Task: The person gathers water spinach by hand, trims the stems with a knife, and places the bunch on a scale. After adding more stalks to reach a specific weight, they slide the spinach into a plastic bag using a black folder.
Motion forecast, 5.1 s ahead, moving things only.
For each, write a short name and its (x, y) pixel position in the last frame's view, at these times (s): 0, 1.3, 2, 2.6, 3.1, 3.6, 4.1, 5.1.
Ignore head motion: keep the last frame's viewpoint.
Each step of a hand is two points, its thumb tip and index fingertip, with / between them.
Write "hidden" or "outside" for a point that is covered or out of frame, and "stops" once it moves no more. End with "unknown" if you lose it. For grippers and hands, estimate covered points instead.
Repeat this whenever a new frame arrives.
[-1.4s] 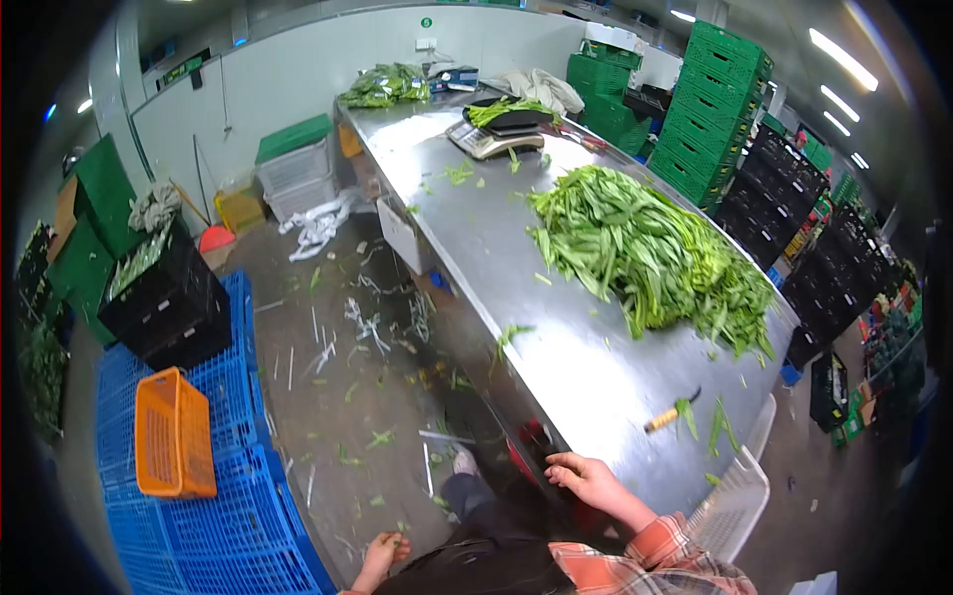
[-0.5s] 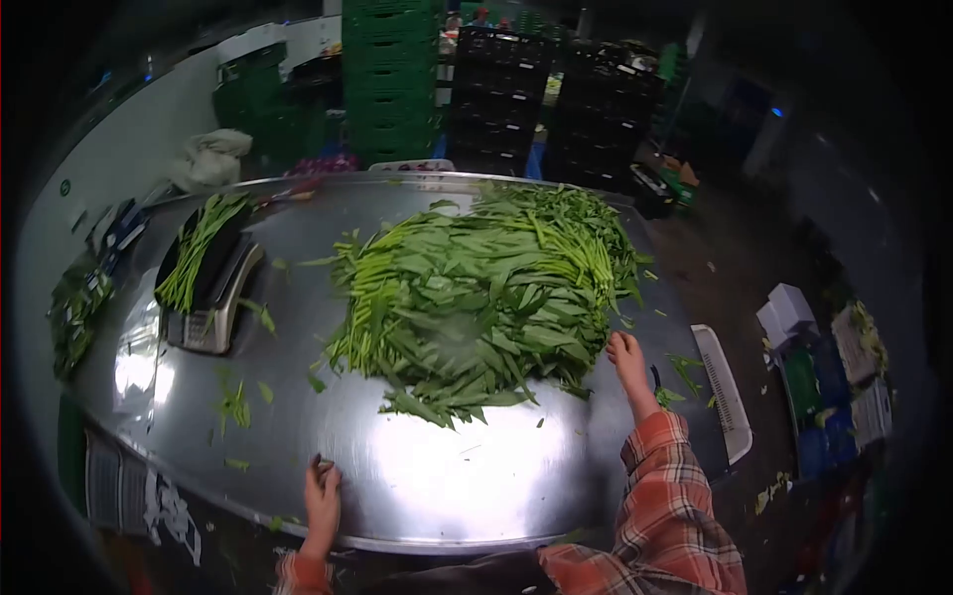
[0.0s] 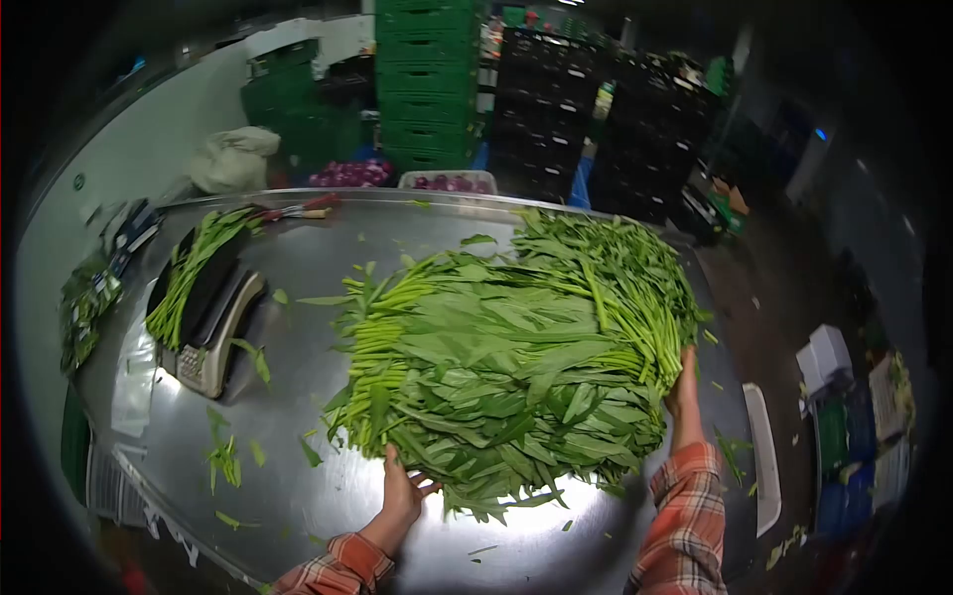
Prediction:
bunch of water spinach: hidden (567, 291) (587, 340) (637, 349) (790, 268) outside outside outside
left hand: (386, 448)/(403, 447) (363, 534)/(372, 532) (367, 540)/(376, 539) (365, 532)/(372, 532) (371, 538)/(378, 535) outside/(446, 589) outside outside
right hand: (688, 348)/(666, 346) (597, 316)/(610, 307) (591, 375)/(645, 361) (631, 403)/(659, 355) (769, 352)/(789, 313) outside (594, 400)/(609, 400) (675, 516)/(683, 508)

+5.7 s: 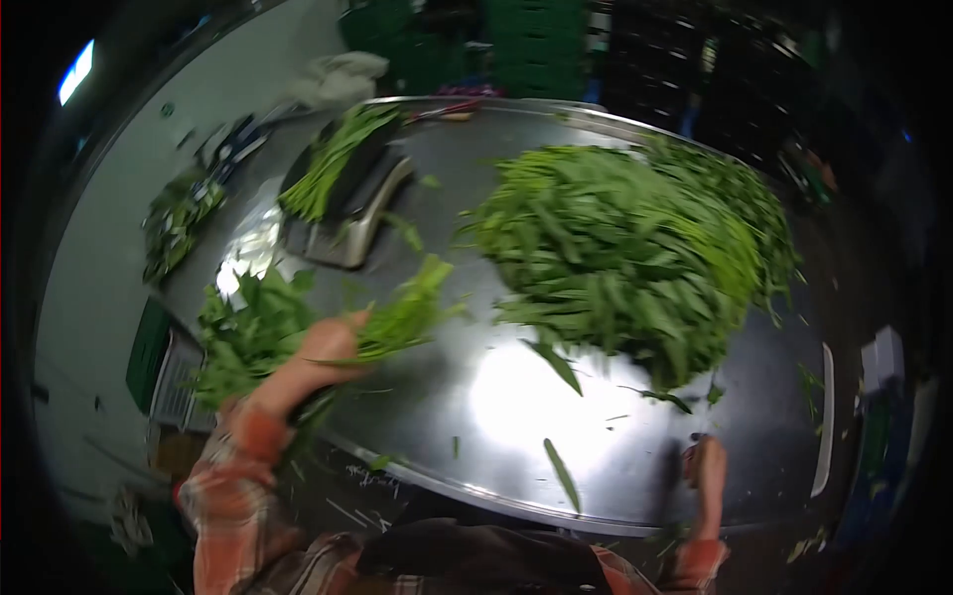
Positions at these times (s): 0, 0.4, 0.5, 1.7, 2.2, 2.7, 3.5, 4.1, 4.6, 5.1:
bunch of water spinach: (313, 335) (328, 347) (330, 351) (312, 361) (304, 341) (327, 347) (315, 347) (313, 434) (289, 422) (275, 386)
curved knife with wooden handle: (703, 431) (450, 376) (420, 360) (430, 368) (488, 368) stops
left hand: (369, 360)/(367, 328) (367, 363)/(366, 341) (367, 358)/(368, 344) (334, 347)/(346, 330) (324, 309)/(324, 289) (312, 311)/(344, 322) (290, 359)/(301, 325) (296, 469)/(304, 431) (263, 447)/(272, 402) (236, 413)/(268, 381)
right hand: (704, 436)/(695, 439) (444, 403)/(455, 400) (411, 389)/(422, 381) (403, 374)/(402, 356) (326, 373)/(355, 304) (334, 316)/(331, 301) (408, 379)/(413, 372) (347, 417)/(346, 408) (422, 367)/(428, 372) (411, 334)/(418, 335)

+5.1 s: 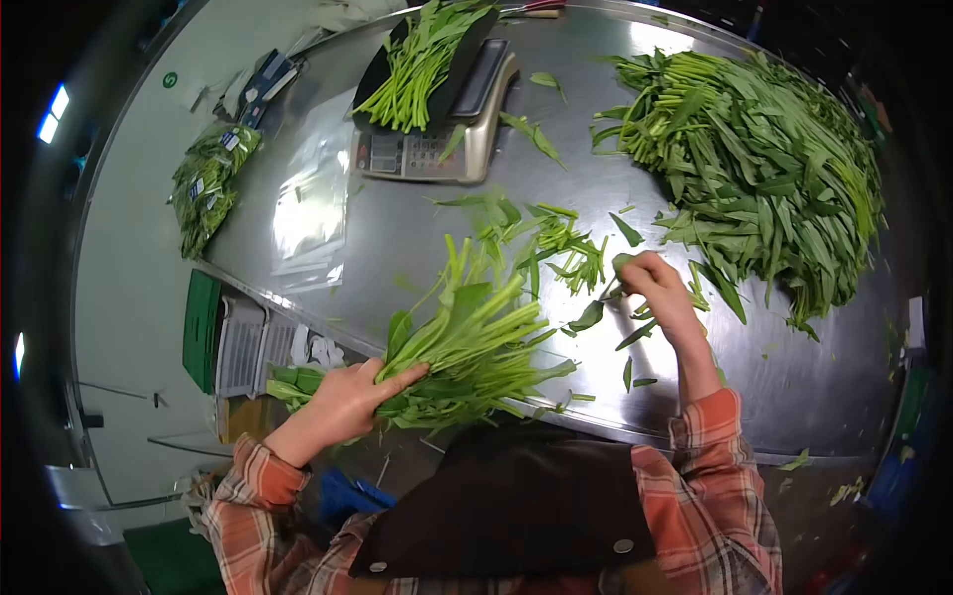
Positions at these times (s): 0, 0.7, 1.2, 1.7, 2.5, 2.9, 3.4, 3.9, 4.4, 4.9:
bunch of water spinach: (432, 364) (424, 322) (409, 274) (420, 303) (315, 353) (308, 335) stops
left hand: (374, 413)/(426, 363) (399, 341)/(474, 345) (343, 306)/(382, 235) (360, 332)/(386, 258) (258, 428)/(284, 398) (264, 399)/(293, 369) (266, 395)/(298, 362) (262, 392)/(293, 360) stops
right hand: (622, 269)/(620, 268) (495, 322)/(488, 290) (655, 267)/(658, 268) (590, 218)/(590, 213) (465, 257)/(465, 256) (334, 351)/(335, 316) (486, 258)/(496, 255) (488, 257)/(495, 246) (427, 272)/(433, 265) (366, 328)/(365, 317)

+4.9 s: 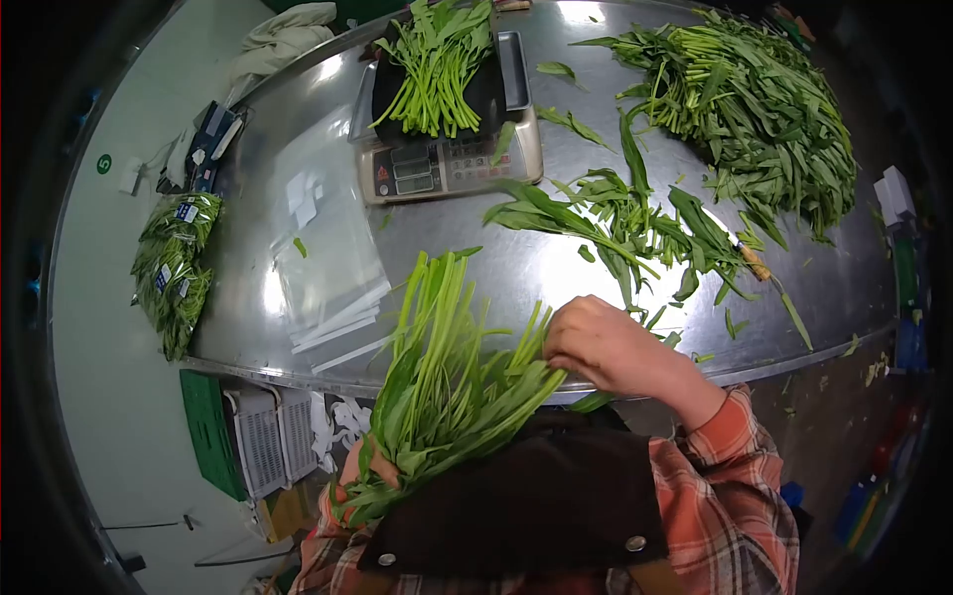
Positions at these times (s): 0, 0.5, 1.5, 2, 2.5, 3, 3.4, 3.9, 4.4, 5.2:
bunch of water spinach: (444, 405) (460, 403) (475, 415) (506, 436) (480, 420) (447, 422) (433, 417) (424, 413) (392, 424) (464, 485)
left hand: (394, 501)/(416, 442) (405, 492)/(428, 432) (428, 489)/(467, 450) (437, 493)/(490, 460) (421, 501)/(444, 447) (421, 509)/(437, 461) (415, 509)/(429, 465) (404, 501)/(417, 461) (400, 504)/(413, 467) (418, 533)/(449, 513)
right hand: (558, 367)/(556, 354) (501, 363)/(490, 338) (598, 296)/(599, 288) (545, 361)/(512, 363) (574, 332)/(566, 300) (523, 401)/(523, 369) (552, 309)/(548, 297) (530, 291)/(534, 285) (509, 402)/(492, 387) (461, 428)/(452, 433)

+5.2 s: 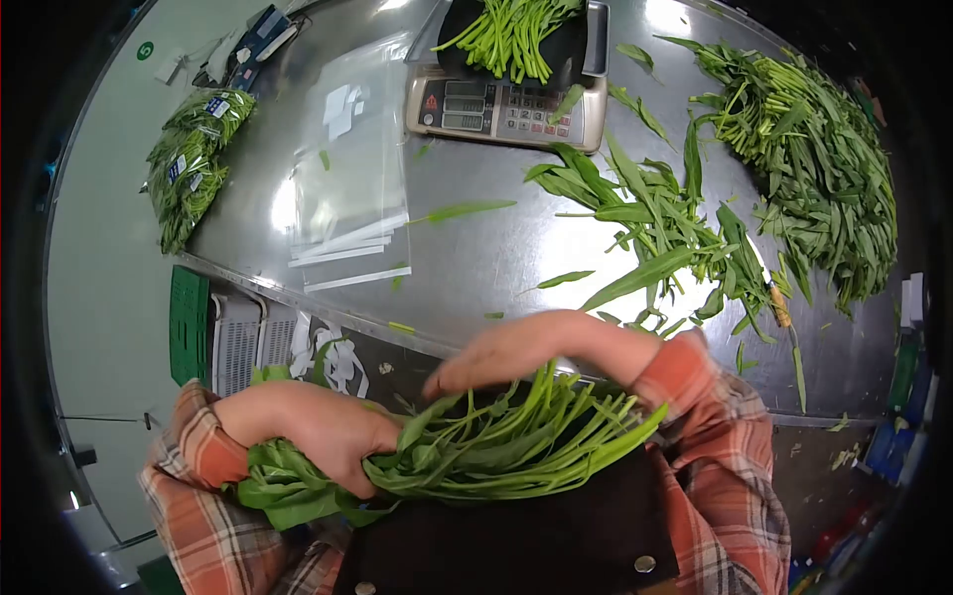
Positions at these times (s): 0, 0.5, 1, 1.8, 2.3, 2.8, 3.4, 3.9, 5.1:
bunch of water spinach: (439, 454) (456, 488) (476, 480) (529, 492) (527, 486) (519, 472) (467, 485) (354, 400) (491, 302)
left hand: (375, 496)/(414, 481) (382, 527)/(438, 505) (413, 539)/(466, 485) (474, 565)/(569, 477) (485, 549)/(563, 427) (472, 541)/(552, 452) (417, 546)/(501, 513) (269, 401)/(327, 392) (452, 378)/(479, 378)
right hand: (452, 388)/(439, 391) (588, 319)/(570, 291) (660, 287)/(660, 274) (659, 436)/(647, 416) (634, 419)/(619, 408) (699, 304)/(681, 279) (656, 297)/(650, 260) (396, 381)/(401, 391) (479, 401)/(466, 394)

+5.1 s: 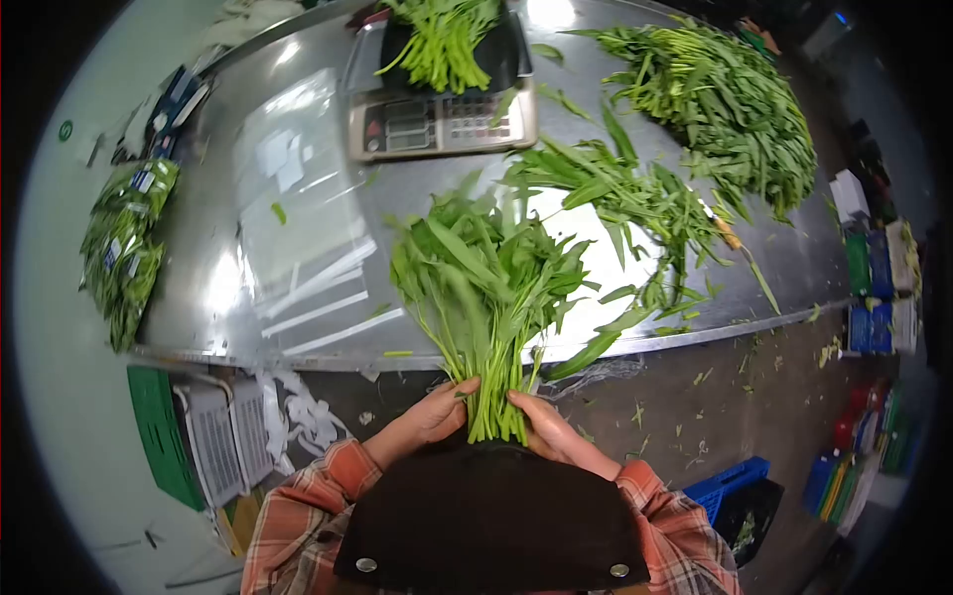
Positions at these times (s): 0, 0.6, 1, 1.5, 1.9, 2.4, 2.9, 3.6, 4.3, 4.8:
bunch of water spinach: (488, 297) (470, 311) (458, 308) (451, 305) (455, 303) (461, 307) (431, 314) (434, 308) (417, 317) (438, 295)
left hand: (476, 379)/(497, 374) (425, 408)/(446, 399) (444, 422)/(448, 411) (456, 435)/(435, 433) (440, 416)/(440, 415) (400, 422)/(393, 429) (432, 390)/(449, 383) (426, 412)/(440, 401) (455, 450)/(462, 420) (450, 392)/(478, 383)
right hand: (509, 393)/(490, 393) (506, 401)/(492, 396) (455, 400)/(451, 394) (438, 399)/(433, 386) (444, 395)/(442, 386) (448, 393)/(446, 390) (461, 397)/(454, 389) (486, 393)/(478, 388) (431, 372)/(407, 373) (467, 371)/(483, 345)

